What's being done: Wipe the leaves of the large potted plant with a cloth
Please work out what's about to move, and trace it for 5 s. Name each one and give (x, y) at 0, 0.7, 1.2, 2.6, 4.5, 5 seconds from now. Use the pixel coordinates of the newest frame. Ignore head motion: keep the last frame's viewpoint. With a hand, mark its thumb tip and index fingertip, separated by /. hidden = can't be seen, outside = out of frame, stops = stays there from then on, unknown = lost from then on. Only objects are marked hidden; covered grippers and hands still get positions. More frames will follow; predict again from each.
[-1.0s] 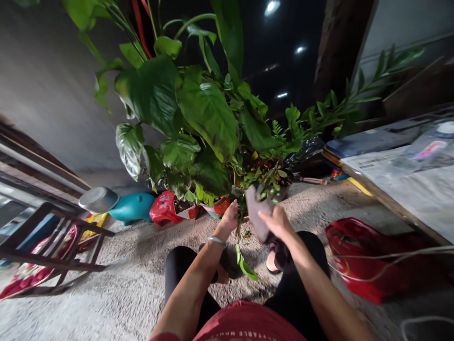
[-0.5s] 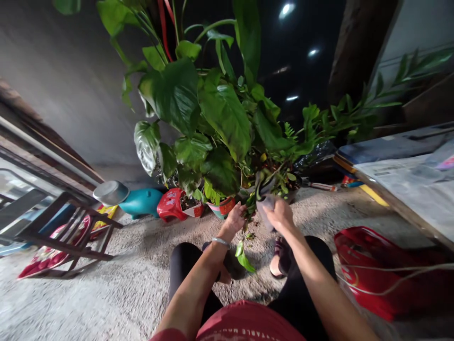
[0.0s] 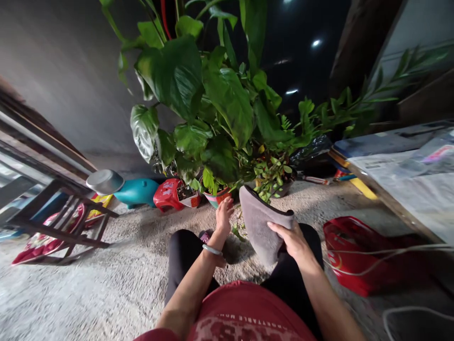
grey cleaning cloth with yellow-green lining: (264, 225) (259, 269) (245, 256) (215, 193) (234, 201) (231, 205)
left hand: (230, 197)/(233, 198) (240, 235)/(240, 220) (233, 218)/(235, 215) (196, 183)/(204, 183) (213, 180)/(217, 187) unknown
right hand: (270, 222)/(270, 222) (263, 260)/(260, 243) (250, 256)/(251, 243) (209, 184)/(219, 181) (227, 189)/(238, 187) (225, 193)/(233, 187)

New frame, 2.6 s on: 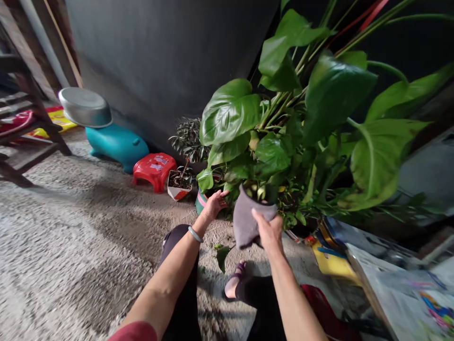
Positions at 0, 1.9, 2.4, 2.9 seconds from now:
grey cleaning cloth with yellow-green lining: (250, 218) (277, 245) (274, 248) (274, 252)
left hand: (222, 189)/(228, 193) (249, 201)/(245, 209) unknown
right hand: (253, 207)/(257, 207) (277, 228)/(283, 229) (276, 232)/(281, 228) (275, 237)/(279, 236)

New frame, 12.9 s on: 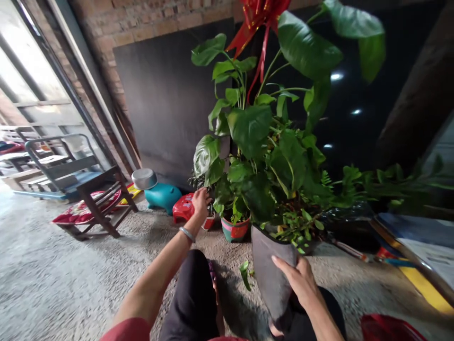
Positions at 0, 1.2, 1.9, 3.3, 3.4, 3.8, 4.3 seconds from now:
grey cleaning cloth with yellow-green lining: (273, 269) (225, 160) (222, 229) (280, 198) (279, 228) (286, 205) (322, 261)
left hand: (207, 186)/(207, 187) (214, 181)/(214, 183) (211, 191)/(210, 194) (261, 169)/(269, 173) (260, 170)/(266, 174) (264, 174)/(267, 174) (285, 156)/(281, 156)
right hand: (277, 252)/(280, 252) (225, 167)/(224, 160) (219, 221)/(216, 217) (283, 195)/(286, 193) (280, 212)/(283, 212) (288, 196)/(290, 192) (331, 250)/(333, 251)

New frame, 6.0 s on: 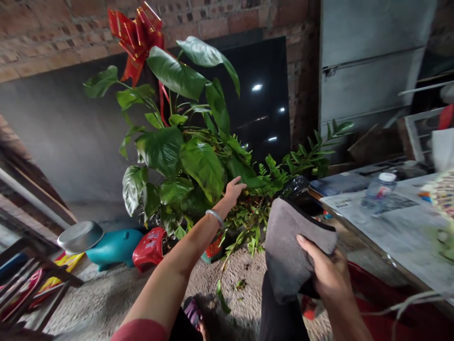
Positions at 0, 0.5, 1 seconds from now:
grey cleaning cloth with yellow-green lining: (292, 246) (255, 193) (283, 209)
left hand: (250, 184)/(243, 176) (234, 191)/(236, 185) (243, 189)/(243, 182)
right hand: (299, 234)/(303, 237) (262, 182)/(263, 181) (287, 197)/(289, 196)

